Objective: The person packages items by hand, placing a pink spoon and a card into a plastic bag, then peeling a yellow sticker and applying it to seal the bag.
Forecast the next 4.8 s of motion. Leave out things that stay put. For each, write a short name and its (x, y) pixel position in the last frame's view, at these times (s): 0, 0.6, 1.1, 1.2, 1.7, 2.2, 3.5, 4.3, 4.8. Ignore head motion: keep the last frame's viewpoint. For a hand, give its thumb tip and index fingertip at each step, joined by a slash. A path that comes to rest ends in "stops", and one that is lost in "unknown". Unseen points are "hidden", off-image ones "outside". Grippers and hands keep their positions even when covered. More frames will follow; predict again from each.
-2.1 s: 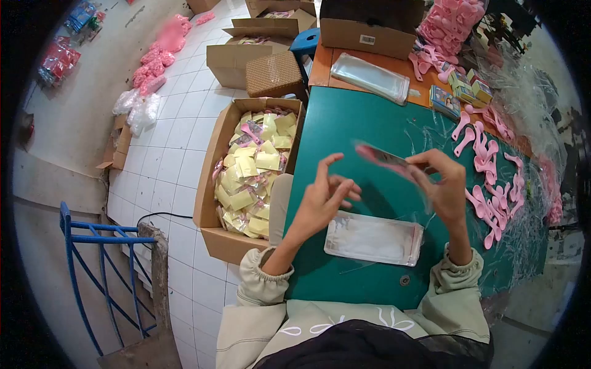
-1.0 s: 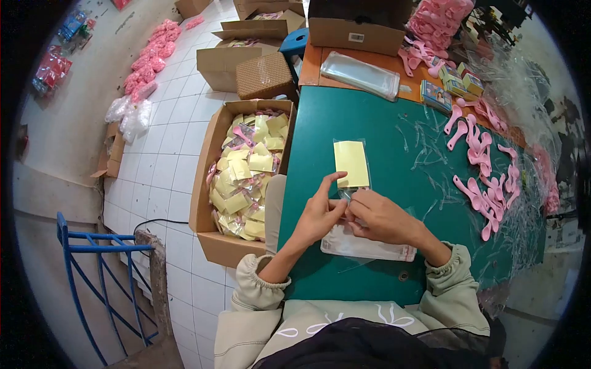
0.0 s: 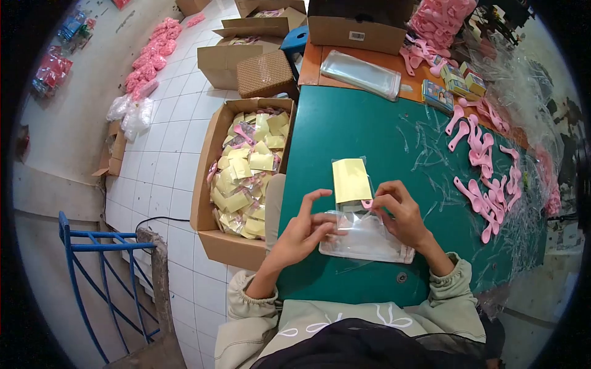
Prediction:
clear packet with yellow-backed card and pink spoon: (352, 184) (352, 182) (350, 183) (350, 183) (264, 175) (201, 190) hidden hidden hidden
bunch of pink spoons: (489, 113) (489, 113) (489, 113) (489, 113) (482, 105) (478, 110) (473, 137) hidden hidden
clear plastic bag: hidden hidden hidden hidden hidden hidden hidden (370, 248) (378, 230)
left hand: (330, 223)/(333, 204) (346, 215)/(341, 211) (343, 207)/(335, 200) (343, 212)/(336, 202) (256, 202)/(244, 179) (195, 198)/(189, 192) (214, 219)/(217, 217) (358, 203)/(356, 185) (392, 213)/(387, 202)
right hand: (374, 210)/(376, 205) (374, 206)/(375, 203) (373, 200)/(376, 196) (372, 201)/(372, 193) (480, 114)/(478, 108) (484, 110)/(480, 103) (512, 125)/(512, 127) (446, 151)/(440, 145) (470, 131)/(465, 128)

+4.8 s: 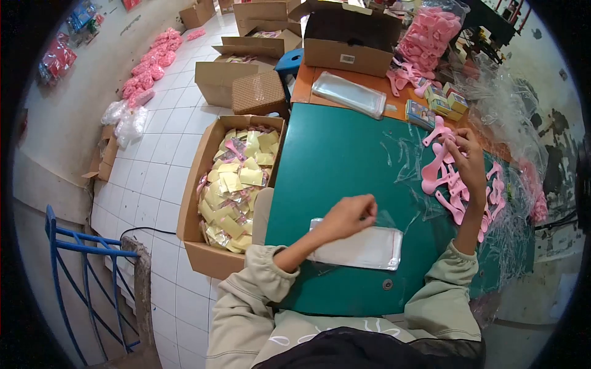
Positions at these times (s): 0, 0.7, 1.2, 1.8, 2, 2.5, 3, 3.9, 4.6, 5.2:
pink plastic spoon: (447, 141) (389, 177) (376, 175) (342, 211) (340, 214) (340, 217) (359, 242) (359, 198) hidden hidden
clear plastic bag: (362, 235) (371, 205) (368, 188) (358, 187) (359, 191) (358, 205) (373, 233) (363, 193) (338, 185) (339, 192)
picture card with yellow back: hidden hidden hidden (419, 113) (423, 111) (401, 193) (380, 222) (357, 188) (337, 177) (338, 184)
left hand: (376, 221)/(371, 211) (365, 186)/(361, 178) (360, 175)/(367, 180) (346, 166)/(363, 174) (348, 173)/(363, 179) (357, 188)/(365, 196) (377, 224)/(376, 189) (338, 196)/(317, 168) (336, 218)/(324, 189) (341, 215)/(337, 190)
right hand: (448, 141)/(443, 139) (405, 159)/(408, 153) (398, 163)/(399, 157) (428, 114)/(433, 120) (440, 108)/(446, 109) (428, 185)/(427, 176) (371, 228)/(376, 216) (383, 185)/(388, 180) (351, 228)/(351, 217) (351, 238)/(353, 231)

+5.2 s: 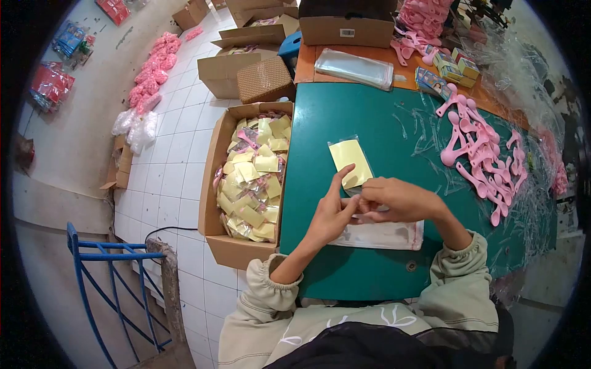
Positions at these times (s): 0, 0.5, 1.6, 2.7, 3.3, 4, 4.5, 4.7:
clear plastic bag: (352, 170) (347, 167) (345, 156) hidden hidden hidden hidden hidden
pink plastic spoon: hidden hidden hidden hidden (486, 130) (429, 171) (419, 157) (420, 145)
clear plastic bag: hidden hidden hidden (374, 224) (379, 227) (383, 203) (376, 184) (384, 183)
left hand: (357, 195)/(351, 168) (349, 189)/(353, 175) (342, 184)/(336, 180) (258, 170)/(249, 149) (392, 216)/(392, 202) (385, 183)/(390, 166) (383, 176)/(372, 154) (382, 175)/(374, 154)
right hand: (369, 219)/(370, 211) (451, 138)/(452, 125) (369, 170)/(370, 170) (468, 144)/(464, 139) (484, 123)/(482, 117) (433, 149)/(439, 143) (442, 128)/(448, 127) (445, 123)/(453, 123)

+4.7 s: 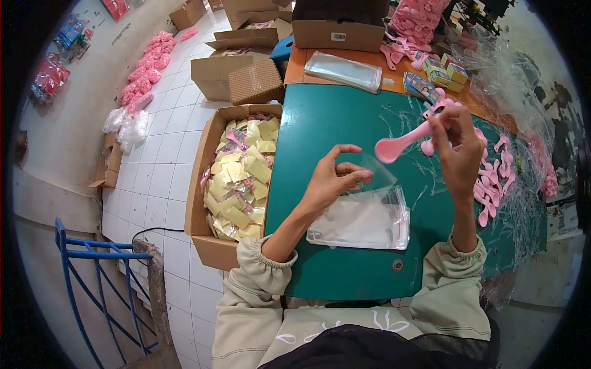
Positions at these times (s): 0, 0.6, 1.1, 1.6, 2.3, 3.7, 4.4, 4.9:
pink plastic spoon: (404, 141) (396, 149) (374, 174) (364, 159) (343, 180) (353, 203) (367, 185) (379, 166)
clear plastic bag: (369, 180) (372, 182) (374, 174) (371, 150) (354, 151) (369, 192) (367, 176) (384, 158)
picture card with yellow back: hidden hidden hidden (419, 82) (433, 73) (374, 181) (361, 171) (374, 150)
left hand: (367, 172)/(359, 152) (367, 171)/(359, 153) (365, 166)/(368, 152) (349, 148)/(370, 146) (325, 138)/(349, 141) (363, 177)/(366, 173) (355, 183)/(349, 167) (348, 174)/(343, 144)
right hand: (429, 120)/(437, 120) (422, 125)/(430, 125) (392, 145)/(404, 144) (453, 124)/(446, 121) (438, 87)/(440, 78) (384, 183)/(387, 174) (398, 166)/(400, 159) (399, 149)/(404, 149)

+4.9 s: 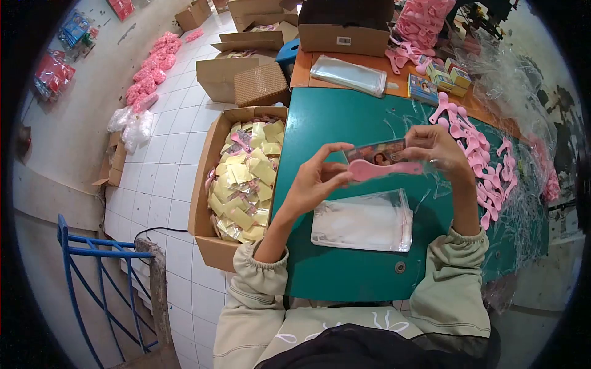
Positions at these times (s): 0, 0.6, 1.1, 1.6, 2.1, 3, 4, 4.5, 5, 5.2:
pink plastic spoon: (383, 169) (364, 157) (361, 162) (358, 168) (364, 165) (366, 169) hidden hidden hidden hidden
clear plastic bag: (388, 161) (356, 150) (355, 151) (352, 156) (355, 155) (352, 149) hidden hidden hidden hidden
picture card with yellow back: (379, 153) (357, 133) (356, 140) (351, 142) (352, 141) (351, 146) hidden hidden hidden hidden
pink plastic spoon: hidden (437, 144) (437, 144) (437, 144) (437, 144) (437, 144) (438, 145) (450, 127) (404, 187) (404, 188)
clear plastic bag: hidden hidden hidden hidden hidden hidden (366, 220) (372, 220) (375, 198) (371, 181)
left hand: (353, 176)/(349, 147) (343, 175)/(336, 151) (344, 169)/(339, 151) (342, 171)/(344, 156) (339, 171)/(352, 166) (347, 177)/(340, 177) (234, 163)/(220, 148) (384, 207)/(383, 194) (375, 186)/(370, 184) (366, 172)/(361, 166)
right hand: (402, 153)/(407, 152) (365, 177)/(364, 166) (352, 191)/(353, 183) (440, 153)/(439, 148) (374, 173)/(374, 164) (371, 166)/(374, 167) (448, 142)/(443, 135) (463, 122)/(462, 113) (410, 173)/(413, 165) (410, 172)/(413, 164)

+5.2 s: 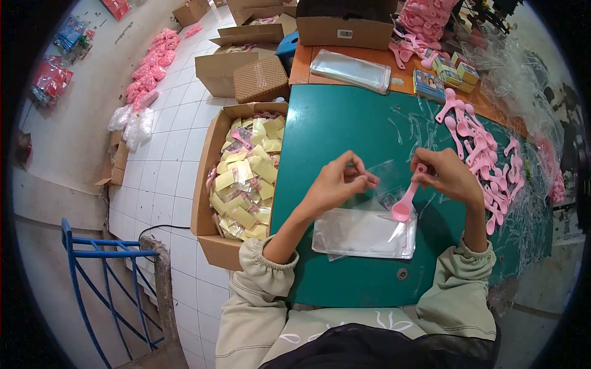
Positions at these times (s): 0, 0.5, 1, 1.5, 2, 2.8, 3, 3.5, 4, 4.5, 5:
pink plastic spoon: (408, 196) (404, 157) (377, 182) (360, 195) (352, 193) (370, 197) (374, 176) (378, 165) (357, 163) hidden hidden
clear plastic bag: (374, 187) (377, 189) (379, 174) (370, 165) (368, 167) (382, 193) (382, 168) (381, 157) (346, 151) stops
picture card with yellow back: hidden (429, 84) (429, 84) (428, 84) (424, 94) (387, 186) (383, 163) (374, 151) (345, 136) (345, 140) (345, 141)
left hand: (368, 178)/(364, 171) (372, 172)/(367, 159) (375, 166)/(386, 172) (354, 149)/(375, 155) (357, 153)/(374, 159) (379, 186)/(369, 149) (359, 176)/(354, 144) (356, 169)/(350, 137) (340, 167)/(323, 145) (335, 160)/(330, 148) (347, 178)/(341, 143)
right hand: (415, 179)/(418, 170) (422, 140)/(433, 126) (408, 182)/(404, 157) (437, 84)/(443, 87) (447, 98)/(445, 91) (394, 197)/(392, 183) (406, 169)/(419, 160) (401, 151)/(404, 148) (365, 184)/(361, 169) (352, 191)/(355, 179) (351, 198)/(356, 191)

